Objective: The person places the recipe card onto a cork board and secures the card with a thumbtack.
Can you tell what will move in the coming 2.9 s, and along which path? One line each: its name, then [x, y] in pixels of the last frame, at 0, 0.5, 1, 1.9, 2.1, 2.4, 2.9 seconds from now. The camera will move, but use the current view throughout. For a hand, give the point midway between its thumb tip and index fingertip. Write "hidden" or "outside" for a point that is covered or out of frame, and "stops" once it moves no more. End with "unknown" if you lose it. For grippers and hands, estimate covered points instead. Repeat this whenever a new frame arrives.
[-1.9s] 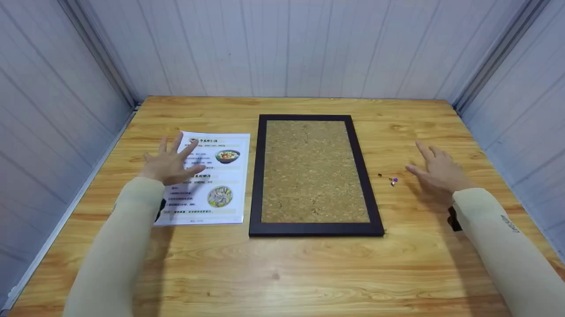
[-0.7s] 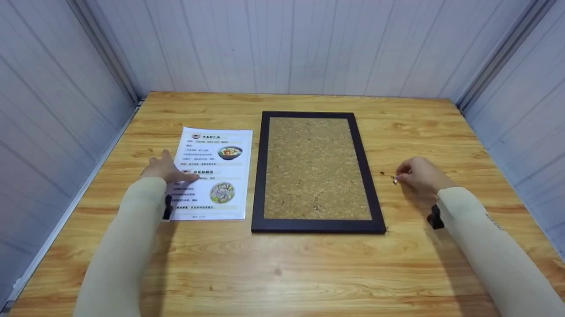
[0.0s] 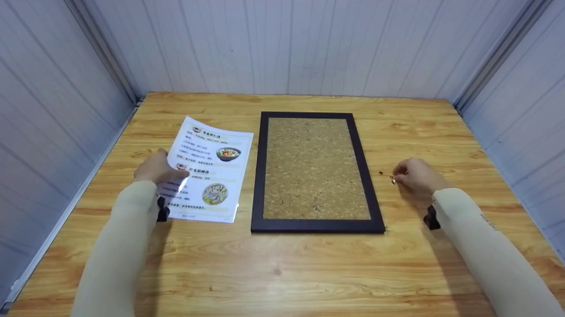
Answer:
laminated recipe card: [207, 170] [200, 165] [197, 151] [244, 136] stops
left hand: [178, 168] [169, 155] [162, 142] [207, 128] stops
right hand: [391, 176] [389, 176] [393, 176] [395, 172] [382, 164] [359, 158] [342, 148]

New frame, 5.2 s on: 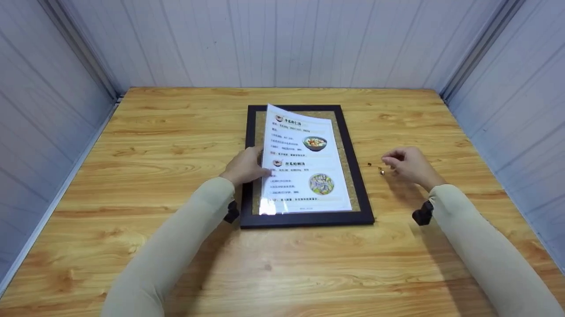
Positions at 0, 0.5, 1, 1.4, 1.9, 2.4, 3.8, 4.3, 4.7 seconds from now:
left hand: [268, 158] [273, 167] [277, 174] stops
right hand: [380, 158] [366, 167] [341, 186] [340, 193] [339, 197] stops

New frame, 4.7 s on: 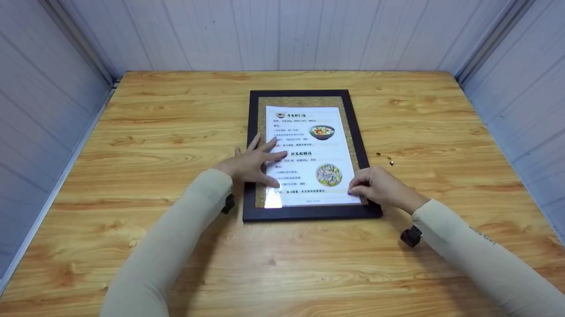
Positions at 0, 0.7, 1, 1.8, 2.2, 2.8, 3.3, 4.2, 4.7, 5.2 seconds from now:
gold thumbtack: [391, 163] [391, 163] [391, 163] [387, 160] [389, 159] [381, 157] [346, 158] [283, 179] [279, 188] [274, 190]
right hand: [347, 191] [346, 191] [347, 189] [384, 157] [388, 160] [379, 157] [344, 158] [282, 177] [275, 186] [271, 189]

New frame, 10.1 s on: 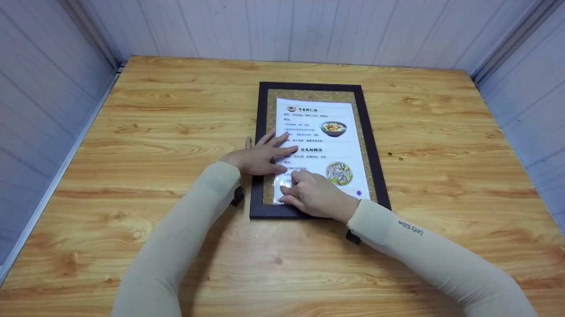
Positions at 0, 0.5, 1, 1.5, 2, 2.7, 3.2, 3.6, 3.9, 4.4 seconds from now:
right hand: [280, 196] [279, 197] [301, 180] [373, 143] [401, 158] [398, 159] [394, 148] [390, 155] stops

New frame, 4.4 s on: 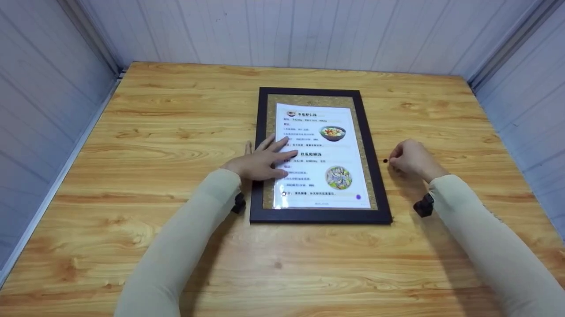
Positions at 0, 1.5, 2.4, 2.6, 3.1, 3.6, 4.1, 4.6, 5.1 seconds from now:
gold thumbtack: [390, 160] [347, 114] stops
right hand: [387, 159] [344, 112] stops

